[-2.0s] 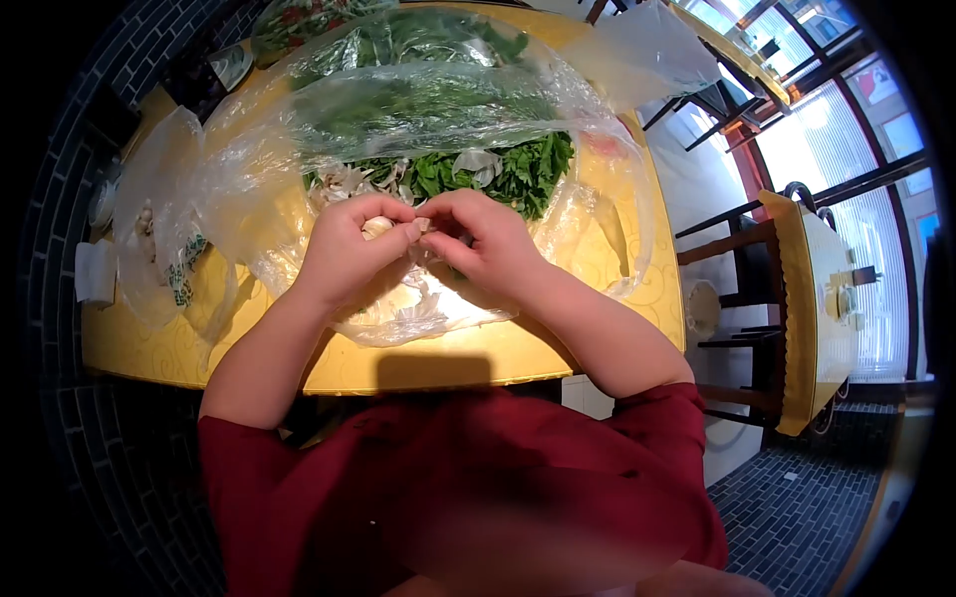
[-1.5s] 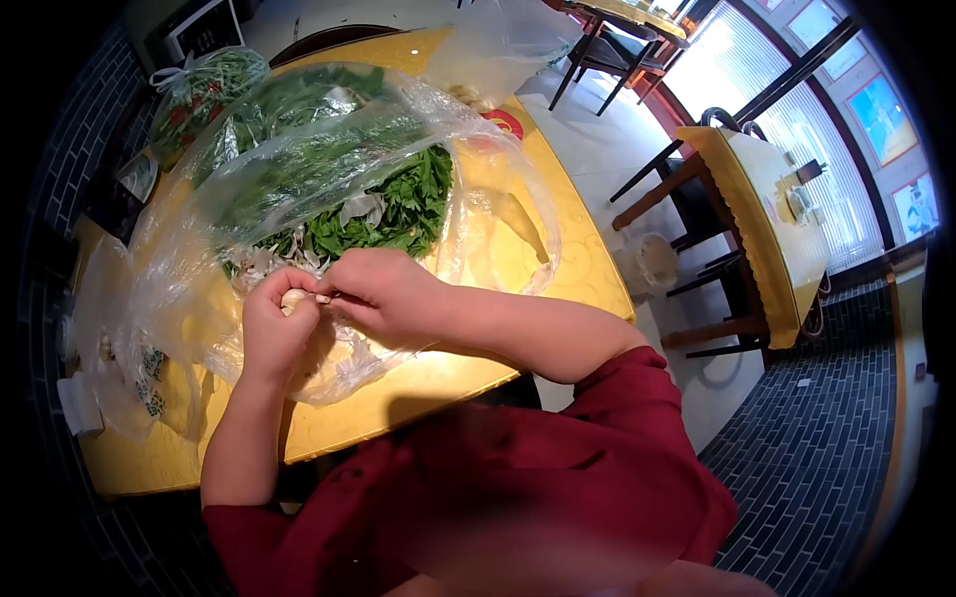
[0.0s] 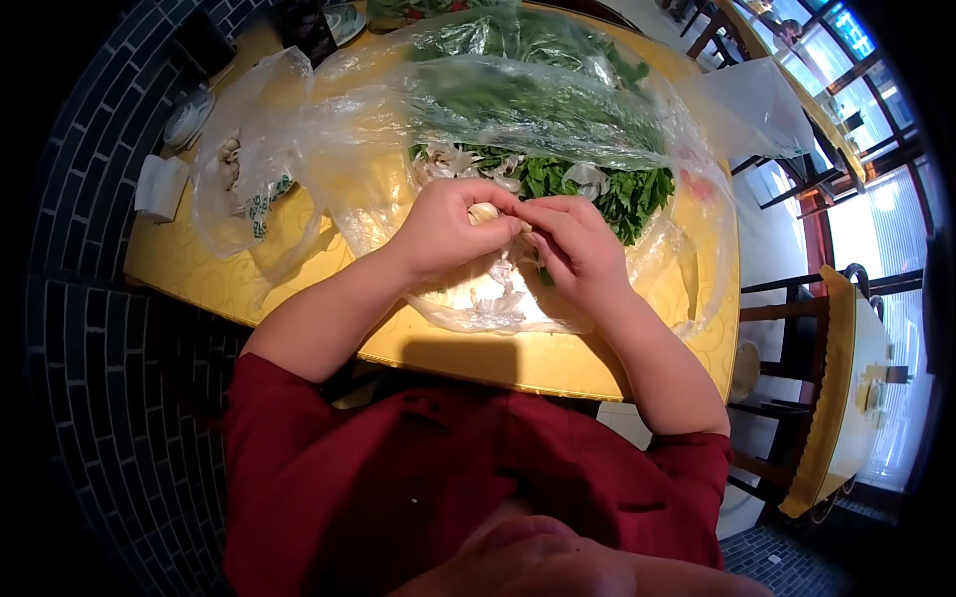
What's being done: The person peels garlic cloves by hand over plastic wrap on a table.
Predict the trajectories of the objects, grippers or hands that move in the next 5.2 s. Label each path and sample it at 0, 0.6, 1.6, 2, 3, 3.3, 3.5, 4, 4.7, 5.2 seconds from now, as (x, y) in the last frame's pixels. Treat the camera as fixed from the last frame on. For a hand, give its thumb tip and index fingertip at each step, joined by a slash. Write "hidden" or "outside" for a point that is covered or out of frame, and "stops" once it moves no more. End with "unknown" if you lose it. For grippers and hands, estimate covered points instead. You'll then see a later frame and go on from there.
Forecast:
garlic bulb: (482, 213) (481, 199) (524, 246) (515, 263) (485, 211) (484, 213) (484, 216) (482, 221) (483, 216) (473, 204)
garlic clove: (524, 225) (575, 186) hidden hidden hidden hidden hidden hidden hidden hidden
garlic clove: hidden hidden hidden hidden (538, 206) (528, 213) (530, 218) (522, 217) (523, 217) (542, 217)
left hand: (513, 225)/(517, 216) (514, 208)/(504, 179) (522, 279)/(552, 202) (528, 277)/(555, 205) (520, 217)/(517, 199) (515, 221)/(514, 205) (517, 221)/(518, 205) (505, 218)/(516, 204) (508, 213)/(511, 204) (495, 196)/(496, 191)
right hand: (526, 239)/(521, 207) (588, 186)/(573, 169) (511, 253)/(540, 254) (523, 244)/(534, 258) (551, 208)/(538, 204) (541, 214)/(529, 210) (541, 213)/(528, 209) (536, 218)/(530, 213) (533, 224)/(529, 213) (536, 230)/(534, 210)

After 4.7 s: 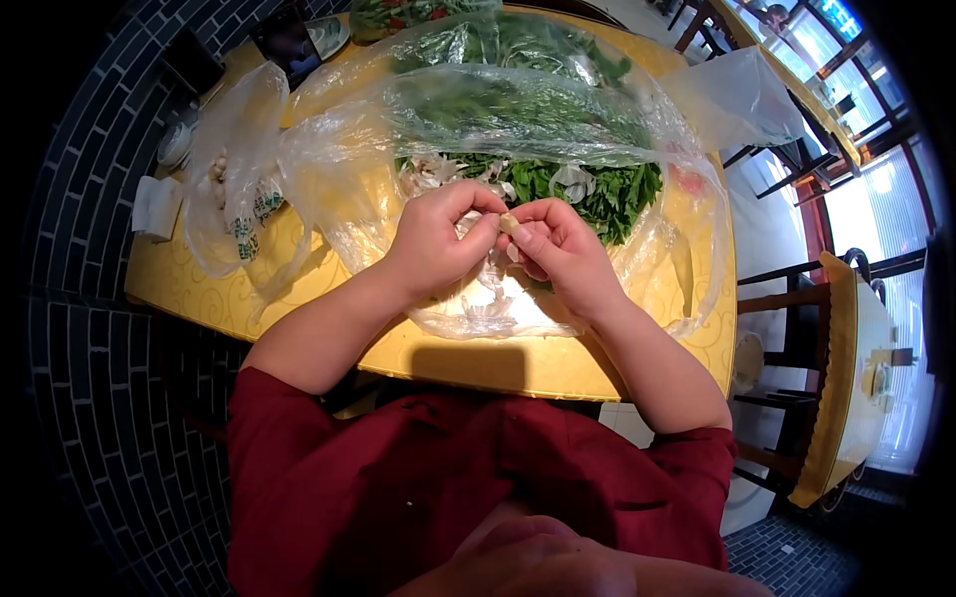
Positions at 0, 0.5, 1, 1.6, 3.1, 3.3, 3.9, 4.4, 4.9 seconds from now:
garlic bulb: (468, 224) (457, 213) (464, 220) (469, 226) (460, 216) (457, 206) (486, 225) (500, 230) (506, 256)
garlic clove: (508, 222) (526, 222) (517, 223) (512, 232) (524, 221) (534, 213) hidden hidden hidden
left hand: (492, 220)/(495, 210) (479, 204)/(479, 198) (494, 221)/(496, 210) (500, 234)/(505, 223) (485, 218)/(481, 216) (488, 199)/(482, 196) (502, 259)/(503, 192) (505, 265)/(523, 182) (512, 280)/(535, 208)
right hand: (517, 229)/(514, 218) (520, 236)/(517, 216) (519, 236)/(509, 208) (518, 247)/(511, 221) (518, 241)/(528, 190) (531, 229)/(529, 191) (549, 221)/(537, 222) (510, 244)/(527, 247) (498, 257)/(522, 269)

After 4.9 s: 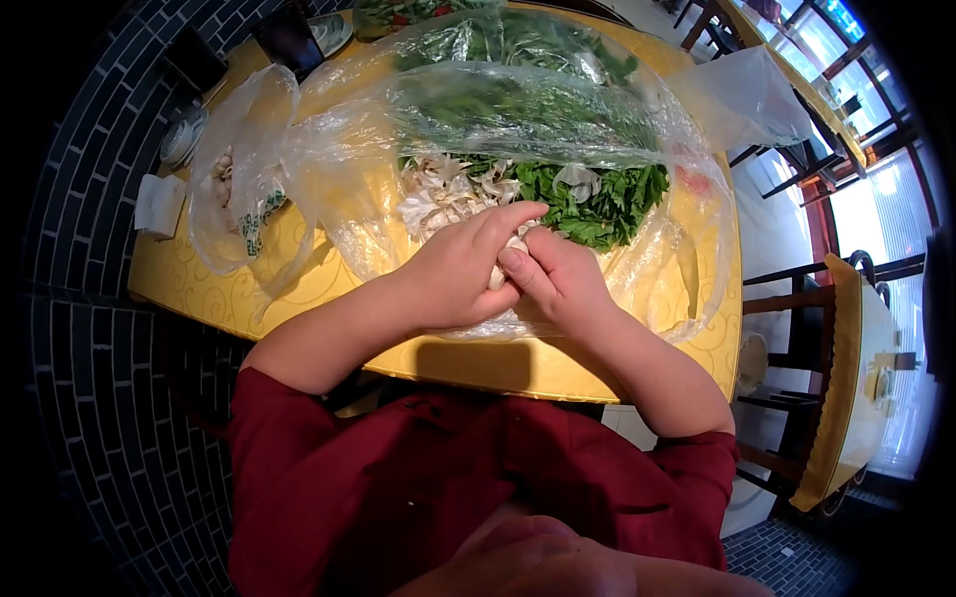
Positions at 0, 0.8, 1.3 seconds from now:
garlic bulb: (509, 257) (508, 236) (468, 230)
left hand: (515, 281)/(539, 208) (520, 246)/(534, 208) (500, 238)/(510, 207)
right hand: (501, 258)/(525, 269) (529, 227)/(519, 248) (543, 205)/(528, 245)

